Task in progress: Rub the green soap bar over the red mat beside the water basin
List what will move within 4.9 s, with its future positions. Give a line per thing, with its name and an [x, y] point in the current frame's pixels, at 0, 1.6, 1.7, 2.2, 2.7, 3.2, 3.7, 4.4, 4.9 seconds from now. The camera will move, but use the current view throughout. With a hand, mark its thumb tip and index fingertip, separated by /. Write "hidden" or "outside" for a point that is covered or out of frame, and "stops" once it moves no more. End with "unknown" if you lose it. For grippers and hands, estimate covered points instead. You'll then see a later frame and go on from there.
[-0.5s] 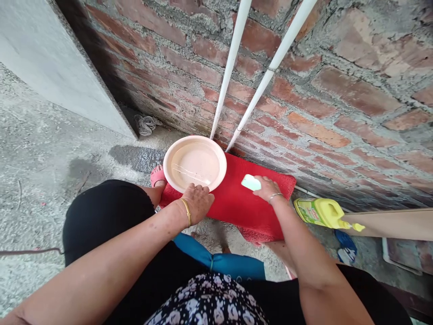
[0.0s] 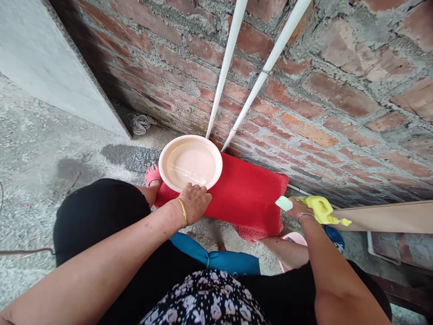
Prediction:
pale green soap bar: hidden [284, 222] [271, 211] [284, 215] [281, 213] [248, 210] [280, 223] [276, 195] [259, 170]

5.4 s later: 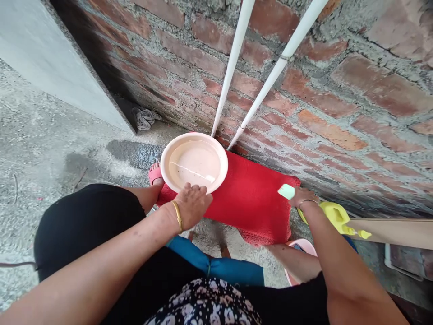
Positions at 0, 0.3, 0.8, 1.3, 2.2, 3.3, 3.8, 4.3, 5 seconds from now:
pale green soap bar: [245, 172] [231, 172] [266, 199] [242, 193] [259, 207] [211, 200] [236, 212] [245, 223] [245, 234]
left hand: [203, 205]/[204, 201] [198, 198]/[198, 189] [195, 201]/[197, 194] [196, 200]/[198, 192] [196, 203]/[198, 195] [198, 201]/[200, 192] [196, 203]/[199, 196] stops

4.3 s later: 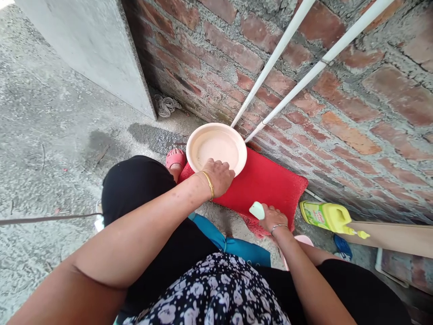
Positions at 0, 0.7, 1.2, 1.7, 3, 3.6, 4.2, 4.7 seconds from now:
pale green soap bar: [257, 211] [256, 221] [219, 204] [244, 210] [273, 225] [277, 219] [264, 199] [237, 186]
right hand: [261, 218]/[261, 206] [259, 228]/[258, 214] [227, 215]/[224, 199] [248, 220]/[247, 205] [274, 233]/[277, 220] [283, 227]/[284, 217] [269, 207]/[268, 195] [244, 193]/[243, 182]

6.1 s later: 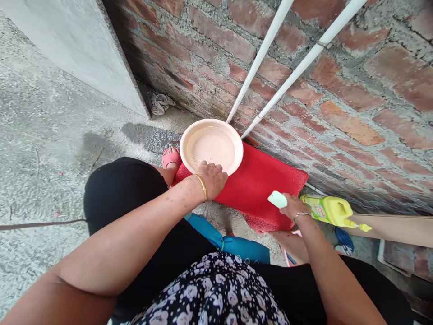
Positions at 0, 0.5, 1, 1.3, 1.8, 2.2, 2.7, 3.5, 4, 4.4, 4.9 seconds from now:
pale green soap bar: [277, 200] [236, 187] [249, 185] [257, 184] [253, 192] [255, 195] [252, 198] [231, 200] [244, 200] [261, 208] [232, 199]
left hand: [221, 184]/[221, 180] [220, 183]/[222, 176] [220, 184]/[222, 180] [223, 183]/[224, 178] [219, 184]/[221, 179] [220, 177]/[217, 164] [214, 171]/[212, 161] stops
right hand: [282, 209]/[282, 196] [242, 196]/[241, 183] unknown

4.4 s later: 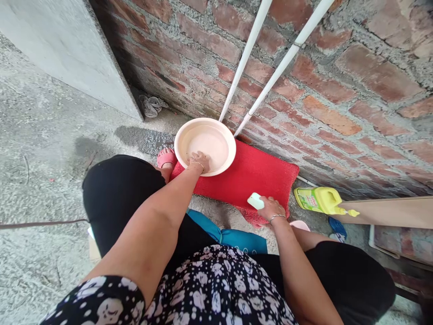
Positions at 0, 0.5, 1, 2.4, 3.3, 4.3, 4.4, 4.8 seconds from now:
pale green soap bar: [256, 201] [228, 194] [235, 188] [264, 187] [267, 182] [267, 186] [279, 194] [255, 181]
right hand: [260, 210]/[260, 199] [234, 202]/[231, 191] [239, 197]/[239, 186] [271, 193]/[267, 184] [269, 193]/[273, 182] [262, 195]/[268, 188] [272, 198]/[279, 195] [252, 190]/[259, 182]

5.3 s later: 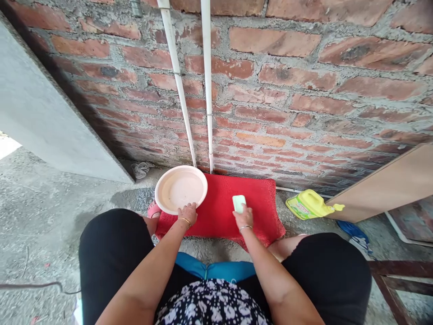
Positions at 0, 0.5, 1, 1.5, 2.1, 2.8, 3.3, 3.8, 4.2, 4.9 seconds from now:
pale green soap bar: [239, 203] [249, 208] [239, 208] [216, 206] [213, 197] [213, 194] [219, 192] [242, 195] [214, 190] [220, 186]
right hand: [236, 212]/[243, 205] [242, 213]/[250, 207] [234, 214]/[241, 208] [216, 215]/[220, 205] [210, 205]/[217, 196] [211, 202]/[216, 193] [216, 200]/[223, 193] [233, 199]/[244, 196] [211, 198]/[216, 190] [218, 194]/[224, 186]

